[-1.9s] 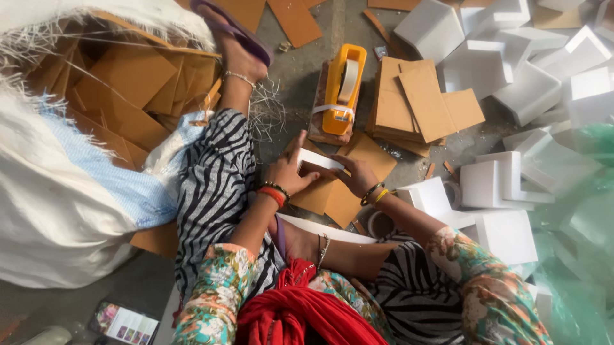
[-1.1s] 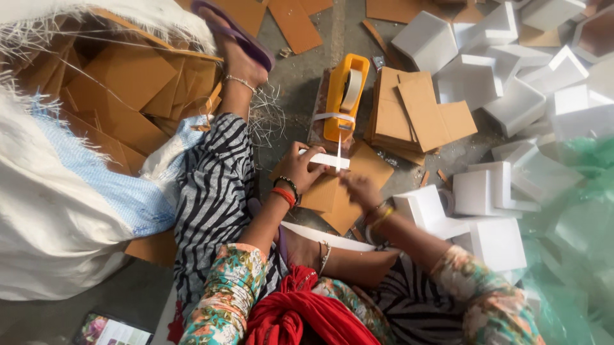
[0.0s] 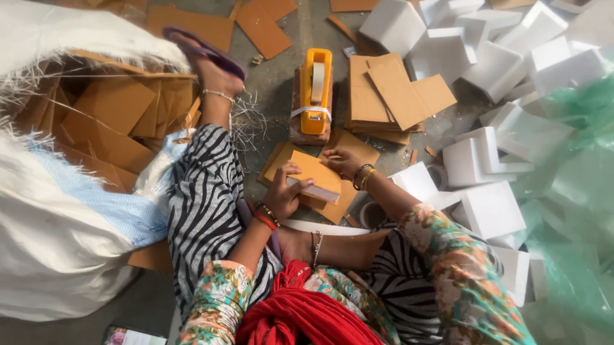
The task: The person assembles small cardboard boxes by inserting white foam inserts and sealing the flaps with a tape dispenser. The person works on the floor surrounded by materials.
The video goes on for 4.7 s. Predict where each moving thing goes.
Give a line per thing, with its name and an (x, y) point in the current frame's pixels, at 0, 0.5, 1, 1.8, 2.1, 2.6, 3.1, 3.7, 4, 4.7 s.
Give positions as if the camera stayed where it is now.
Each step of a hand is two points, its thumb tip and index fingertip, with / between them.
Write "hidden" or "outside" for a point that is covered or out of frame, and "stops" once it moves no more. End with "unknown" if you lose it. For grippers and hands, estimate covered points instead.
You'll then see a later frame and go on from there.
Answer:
white foam corner with cardboard cover: (313, 178) (305, 167) (306, 174) (308, 174) (310, 176) (307, 164) stops
left hand: (296, 191)/(313, 180) (261, 164)/(269, 160) (305, 168)/(310, 152) (302, 173)/(308, 152) (303, 170)/(312, 154) (285, 168)/(282, 150) (298, 160)/(296, 143) (303, 157)/(303, 144) (304, 166)/(304, 145) (292, 167)/(311, 152)
right hand: (327, 159)/(326, 157) (323, 151)/(323, 134) (327, 121)/(325, 121) (314, 173)/(322, 141) (321, 142)/(321, 142) (329, 144)/(319, 149) (316, 159)/(313, 142) (325, 171)/(324, 181) (323, 167)/(332, 157) (319, 150)/(314, 149)

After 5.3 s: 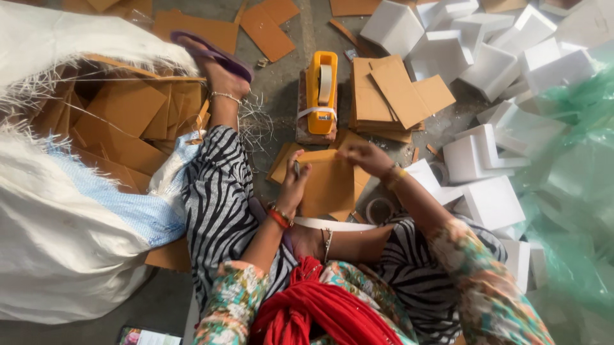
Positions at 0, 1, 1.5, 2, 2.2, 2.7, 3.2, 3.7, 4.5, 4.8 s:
white foam corner with cardboard cover: (324, 182) (333, 179) (328, 181) (354, 215) hidden hidden hidden hidden hidden hidden
white foam corner piece: (489, 149) (489, 149) (489, 149) (489, 149) (491, 148) (493, 145) (500, 140) (444, 101) (335, 199) (336, 198)
L-shaped brown cardboard sheet: (357, 177) (357, 177) (357, 177) (357, 177) (357, 177) (357, 177) (357, 177) (357, 177) (315, 175) (324, 165)
left hand: (307, 167)/(302, 153) (328, 169)/(316, 150) (326, 187)/(316, 153) (297, 202)/(300, 158) (283, 170)/(279, 158) (302, 188)/(302, 177) (302, 176)/(300, 168) (300, 184)/(283, 162) (296, 183)/(279, 164) (321, 180)/(314, 167)
right hand: (345, 153)/(341, 151) (335, 134)/(343, 139) (348, 130)/(331, 138) (358, 174)/(357, 172) (452, 17)/(457, 2) (461, 150)/(463, 136) (495, 150)/(488, 139) (471, 130)/(459, 106) (348, 197)/(350, 181) (347, 194)/(349, 177)

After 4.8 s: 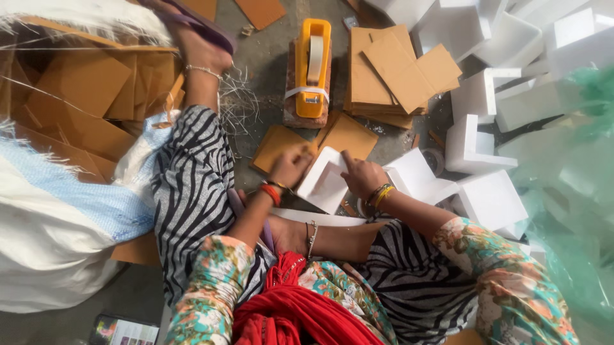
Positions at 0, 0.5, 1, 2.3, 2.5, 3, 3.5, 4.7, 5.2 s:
white foam corner piece: (324, 180) (332, 161) (336, 162) (338, 162) (338, 162) (337, 191) (316, 175) (308, 176) (313, 150)
L-shaped brown cardboard sheet: (312, 144) (324, 131) (332, 132) (337, 132) (339, 132) (344, 141) stops
L-shaped tan cardboard sheet: (410, 71) (410, 71) (410, 71) (410, 71) (410, 71) (410, 71) (410, 71) (419, 64) (317, 172)
left hand: (313, 156)/(307, 142) (319, 160)/(317, 131) (320, 161)/(319, 132) (321, 161)/(320, 130) (319, 162)/(321, 131) (303, 193)/(313, 163) (290, 179)/(281, 144) (282, 176)/(276, 142) (298, 175)/(297, 144)
right hand: (341, 173)/(344, 154) (331, 194)/(317, 179) (335, 197)/(318, 180) (331, 195)/(320, 171) (329, 194)/(319, 170) (455, 103)/(452, 94) (473, 130)/(474, 126) (409, 85)/(405, 79) (326, 206)/(309, 181)

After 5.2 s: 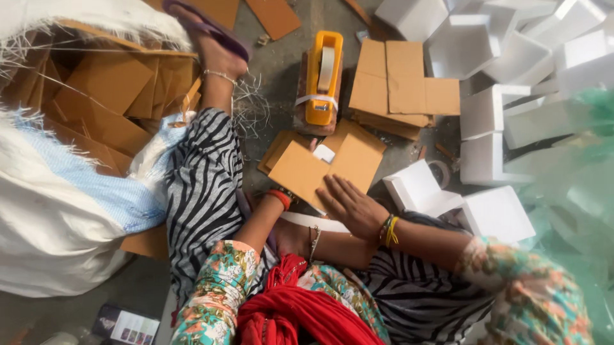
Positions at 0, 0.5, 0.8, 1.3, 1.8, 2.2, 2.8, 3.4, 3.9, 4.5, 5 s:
white foam corner piece: (323, 155) (328, 175) (339, 177) (326, 176) (302, 153) (303, 146) (309, 146) (307, 141) (303, 139) (312, 145) (319, 145)
L-shaped brown cardboard sheet: (350, 136) (350, 136) (350, 136) (353, 152) (297, 177) (291, 169) (298, 170) (300, 168) (300, 161) (294, 171) (293, 167)
L-shaped tan cardboard sheet: (326, 174) (333, 196) (338, 196) (322, 195) hidden hidden hidden hidden hidden hidden hidden
left hand: (307, 180)/(307, 149) (319, 174)/(325, 151) (332, 182)/(325, 149) (300, 184)/(304, 148) (288, 159)/(287, 132) (286, 154)/(299, 135) (287, 154)/(304, 136) (287, 150)/(305, 131) (274, 148)/(277, 131) (312, 152)/(314, 134) (317, 149)/(320, 135)
right hand: (333, 210)/(318, 185) (330, 229)/(323, 200) (331, 225)/(319, 195) (360, 132)/(372, 136) (318, 161)/(313, 143) (326, 93)/(330, 103) (321, 159)/(336, 144) (320, 123)/(322, 124) (331, 118)/(321, 130) (323, 154)/(323, 137) (343, 130)/(340, 142)

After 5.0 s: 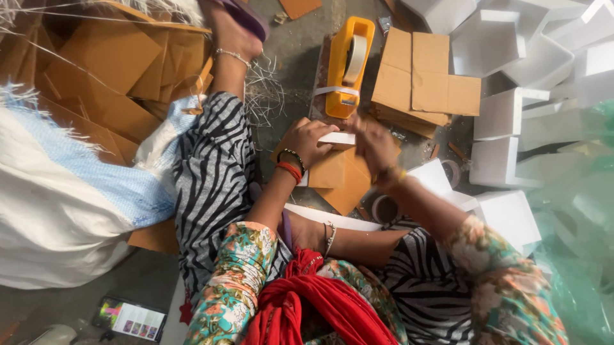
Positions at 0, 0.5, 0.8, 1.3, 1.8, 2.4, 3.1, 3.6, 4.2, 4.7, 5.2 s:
white foam corner piece: (334, 140) (336, 141) (339, 141) (325, 130) (332, 142) (336, 143) (338, 143) (348, 177) (338, 138) (339, 142) (347, 152)
L-shaped brown cardboard sheet: (326, 168) (327, 169) (329, 169) (329, 153) (322, 171) (325, 173) (324, 173) (343, 159) (345, 163) (344, 160) (354, 164)
left hand: (331, 144)/(336, 130) (326, 146)/(339, 131) (324, 146)/(339, 132) (305, 149)/(305, 135) (333, 143)/(334, 130) (337, 143)/(337, 135) (334, 149)/(335, 132) (336, 179)/(347, 169) (335, 145)/(323, 123) (334, 134)/(331, 126) (350, 143)/(338, 125)
right hand: (360, 126)/(354, 139) (338, 154)/(347, 129) (347, 115)/(347, 119) (352, 129)/(340, 129) (336, 149)/(339, 128) (347, 159)/(354, 162) (345, 113)/(337, 117) (358, 143)/(350, 128) (370, 128)/(366, 115) (359, 132)/(356, 136) (362, 114)/(369, 119)

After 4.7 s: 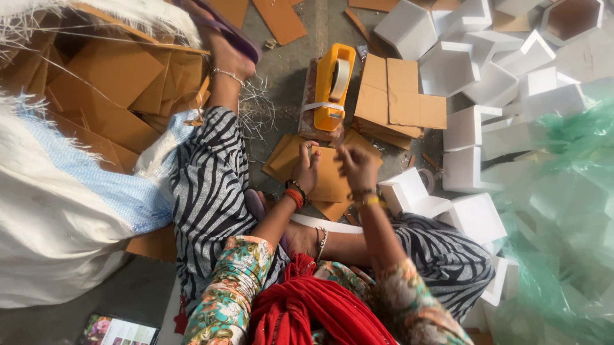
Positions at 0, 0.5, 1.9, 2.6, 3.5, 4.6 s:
white foam corner piece: (324, 158) (332, 167) (405, 153) hidden hidden hidden
L-shaped brown cardboard sheet: (329, 175) (339, 178) (402, 158) hidden hidden hidden
white foam corner piece: (467, 127) (467, 127) (467, 127) (471, 123) (346, 186) (337, 192)
left hand: (319, 151)/(316, 144) (334, 159)/(322, 142) (317, 187)/(317, 156) (312, 175)/(313, 166) (321, 163)/(318, 162) (292, 170)/(276, 154)
right hand: (342, 149)/(340, 152) (344, 133)/(350, 137) (436, 93)/(442, 87) (458, 147)/(462, 140) (331, 202)/(321, 184) (353, 181)/(359, 161)

